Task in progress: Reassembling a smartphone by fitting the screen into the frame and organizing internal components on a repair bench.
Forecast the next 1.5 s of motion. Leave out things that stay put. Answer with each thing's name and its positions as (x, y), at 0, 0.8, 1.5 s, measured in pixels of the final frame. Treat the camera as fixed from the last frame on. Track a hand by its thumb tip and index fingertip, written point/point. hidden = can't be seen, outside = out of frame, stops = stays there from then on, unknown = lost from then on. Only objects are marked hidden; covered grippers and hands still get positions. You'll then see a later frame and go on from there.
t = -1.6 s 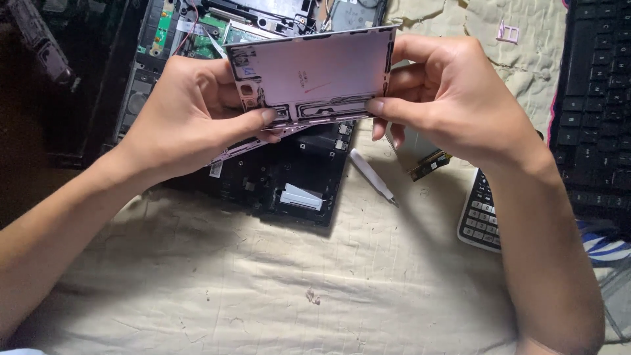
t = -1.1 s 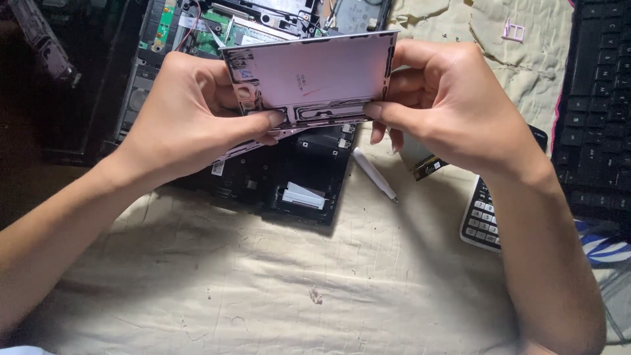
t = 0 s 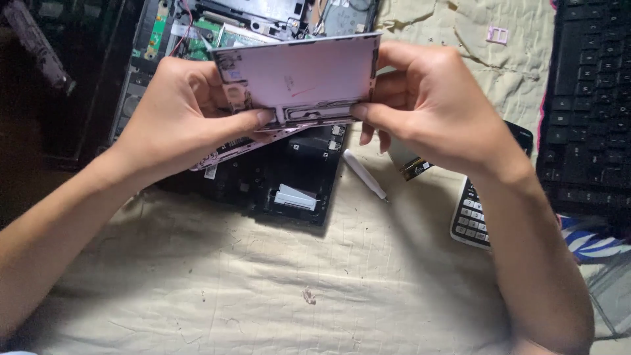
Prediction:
pink phone back cover: (297, 81) (289, 84) (275, 83)
left hand: (270, 119)/(267, 104) (269, 120)/(273, 99) (236, 134)/(241, 94)

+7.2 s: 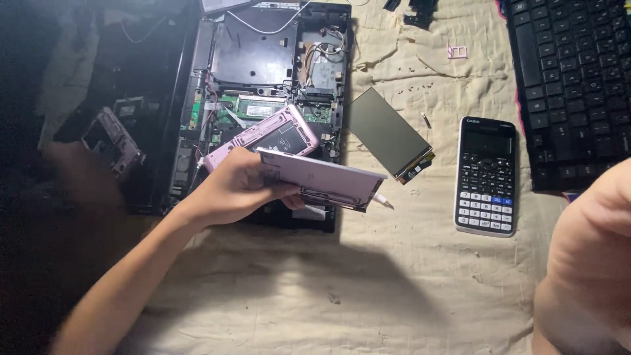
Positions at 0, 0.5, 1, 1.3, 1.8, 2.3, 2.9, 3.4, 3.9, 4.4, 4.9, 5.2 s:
pink phone back cover: (320, 180) (319, 173) (316, 158) (309, 144) (299, 160) (298, 133) (299, 133) (301, 134) (300, 134) (301, 133) (302, 129) (304, 133)
white precision screwdriver: (382, 200) (382, 200) (382, 200) (382, 200) (357, 197) (365, 157) (330, 248) stops
left hand: (295, 191)/(304, 188) (294, 187)/(298, 184) (287, 180)/(301, 161) (284, 165)/(296, 144) (281, 165)/(280, 123) (270, 144)/(272, 96) (280, 159)/(274, 95) (269, 145)/(275, 99) (267, 146)/(281, 111) (265, 146)/(283, 118) (267, 146)/(283, 122) (269, 145)/(286, 123)

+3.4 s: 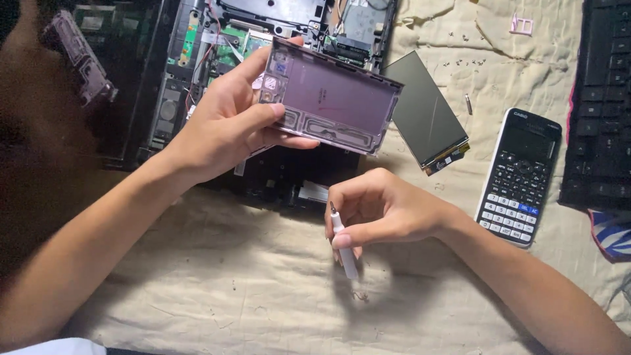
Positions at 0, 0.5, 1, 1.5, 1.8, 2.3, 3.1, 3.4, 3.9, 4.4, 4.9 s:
pink phone back cover: (328, 98) (328, 98) (329, 98) (330, 91) (333, 98) (331, 96) (333, 106) (333, 108) (326, 132) stops
white precision screwdriver: (344, 244) (343, 243) (342, 242) (341, 242) (341, 242) (342, 241) (342, 242) (340, 243) (460, 156) (498, 144) (500, 143)
left hand: (287, 106)/(300, 43) (284, 108)/(306, 62) (282, 108)/(307, 71) (284, 107)/(305, 77) (286, 107)/(309, 79) (282, 114)/(310, 79) (290, 107)/(316, 98) (290, 105)/(313, 105) (284, 111)/(298, 124) (282, 112)/(303, 122) (282, 112)/(297, 128)
right hand: (335, 247)/(338, 238) (335, 245)/(342, 238) (335, 246)/(336, 238) (334, 246)/(339, 237) (333, 244)/(339, 237) (334, 244)/(337, 238) (333, 243)/(343, 237) (329, 247)/(335, 239) (477, 171)/(447, 154) (487, 153)/(463, 144) (471, 158)/(463, 142)

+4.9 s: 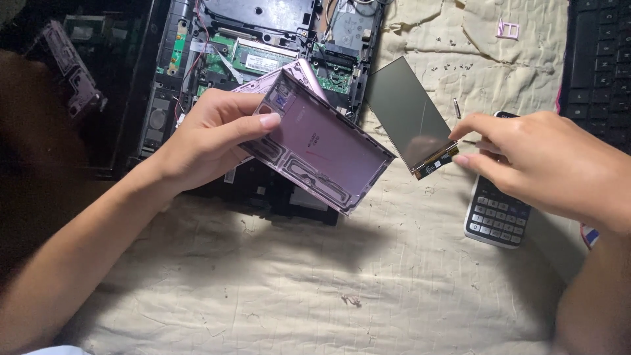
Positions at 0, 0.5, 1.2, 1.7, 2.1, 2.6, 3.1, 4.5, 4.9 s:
pink phone back cover: (317, 141) (320, 144) (329, 114) (329, 120) (328, 121) (319, 145) (317, 147) (315, 144) (299, 161)
white precision screwdriver: (490, 147) (475, 140) (470, 136) (468, 136) (462, 135) (456, 132) (456, 132) (462, 132) (498, 115)
dark phone screen panel: (410, 114) (410, 114) (410, 114) (410, 114) (410, 114) (408, 117) (408, 118) (410, 115) (426, 104)
left hand: (273, 120)/(288, 136) (269, 115)/(301, 111) (274, 126)/(302, 96) (273, 121)/(307, 95) (273, 121)/(307, 94) (271, 116)/(300, 91) (273, 116)/(302, 96) (282, 131)/(293, 58) (286, 149)/(293, 57)
right hand: (463, 162)/(455, 146) (440, 152)/(467, 150) (436, 152)/(468, 145) (435, 151)/(467, 145) (428, 148)/(470, 145) (424, 146)/(470, 145) (424, 145)/(468, 145) (423, 150)/(468, 147) (459, 121)/(475, 125)

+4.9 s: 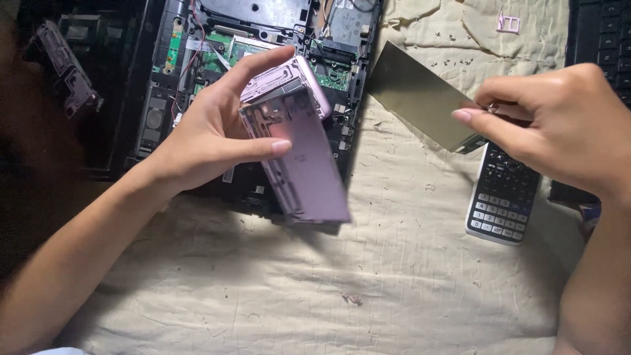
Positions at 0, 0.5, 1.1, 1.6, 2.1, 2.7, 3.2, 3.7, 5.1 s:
pink phone back cover: (298, 158) (295, 157) (389, 181) (395, 115) (401, 163) (379, 188) (379, 188) (384, 185) (397, 183)
white precision screwdriver: (501, 108) (587, 79) (600, 122) hidden hidden (544, 98) (502, 109) (475, 115) (481, 151)
dark phone screen panel: (427, 98) (477, 112) (506, 163) (505, 154) (504, 144) (434, 144) (409, 164) (389, 176) (398, 179)
left hand: (285, 145)/(290, 52) (295, 147)/(297, 57) (378, 123)/(395, 146) (394, 155)/(405, 75) (399, 149)/(415, 102) (396, 129)/(432, 182) (395, 125)/(435, 179) (415, 170)/(430, 202) (418, 174)/(438, 162)
right hand: (461, 115)/(477, 120) (518, 82)/(534, 92) (518, 165)/(536, 138) unknown

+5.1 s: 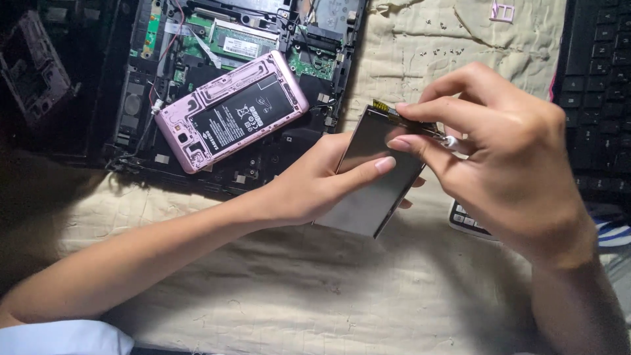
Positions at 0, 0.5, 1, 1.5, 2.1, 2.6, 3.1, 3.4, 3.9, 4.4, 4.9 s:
pink phone back cover: (373, 175) (378, 182) (382, 185) (452, 132) (471, 122) (466, 124) (465, 122) (463, 123) (462, 124) (458, 132) (456, 133)
white precision screwdriver: (455, 144) (477, 143) (470, 142) (618, 79) outside outside (627, 70) (623, 70) (621, 70) (607, 75) (602, 77)
dark phone screen panel: (373, 171) (376, 180) (380, 183) (454, 134) (472, 124) (468, 126) (467, 124) (465, 125) (464, 126) (459, 134) (456, 135)
left hand: (391, 165)/(415, 154) (393, 180)/(406, 177) (398, 186)/(405, 171) (392, 196)/(413, 174) (393, 190)/(416, 176) (392, 191)/(416, 174) (391, 190)/(416, 171) (392, 190)/(417, 169) (392, 192)/(417, 173) (394, 201)/(412, 184) (395, 202)/(413, 185)
right hand: (391, 139)/(401, 111) (407, 142)/(410, 139) (411, 156)/(417, 156) (527, 91)/(539, 78) (556, 73)/(557, 66) (546, 79)/(554, 69) (541, 78)/(551, 69) (539, 77)/(544, 70) (537, 78)/(545, 68) (525, 87)/(536, 80) (521, 89)/(532, 81)

